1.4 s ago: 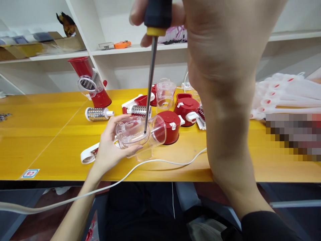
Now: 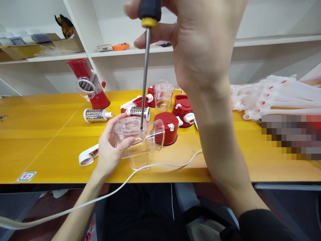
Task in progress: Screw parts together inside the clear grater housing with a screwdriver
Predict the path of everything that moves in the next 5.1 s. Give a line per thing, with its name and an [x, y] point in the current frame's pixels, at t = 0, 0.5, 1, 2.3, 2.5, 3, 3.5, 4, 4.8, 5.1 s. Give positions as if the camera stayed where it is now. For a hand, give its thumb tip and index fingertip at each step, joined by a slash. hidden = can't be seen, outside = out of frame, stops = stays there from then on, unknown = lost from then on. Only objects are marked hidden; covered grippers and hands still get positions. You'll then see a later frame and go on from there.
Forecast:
black and yellow screwdriver: [148, 32] [156, 48] [159, 49] [161, 46] [163, 41] [158, 45] [150, 42] [147, 46] [150, 42] [145, 45]

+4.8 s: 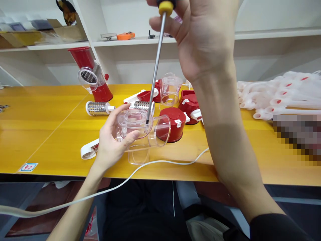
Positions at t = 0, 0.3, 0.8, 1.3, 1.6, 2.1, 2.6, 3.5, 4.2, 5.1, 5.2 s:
black and yellow screwdriver: [164, 20] [158, 23] [155, 24] [153, 24] [155, 22] [157, 21] [154, 21] [155, 21] [153, 20] [163, 22] [158, 22]

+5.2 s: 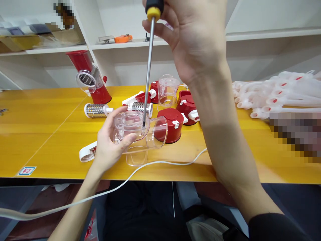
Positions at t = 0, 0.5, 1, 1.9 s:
black and yellow screwdriver: [152, 27] [146, 25] [142, 23] [129, 16]
clear plastic grater housing: [138, 135] [139, 134] [142, 131] [145, 133]
left hand: [140, 134]/[129, 109] [140, 134]/[129, 109] [146, 138]/[132, 112] [145, 123]/[146, 122]

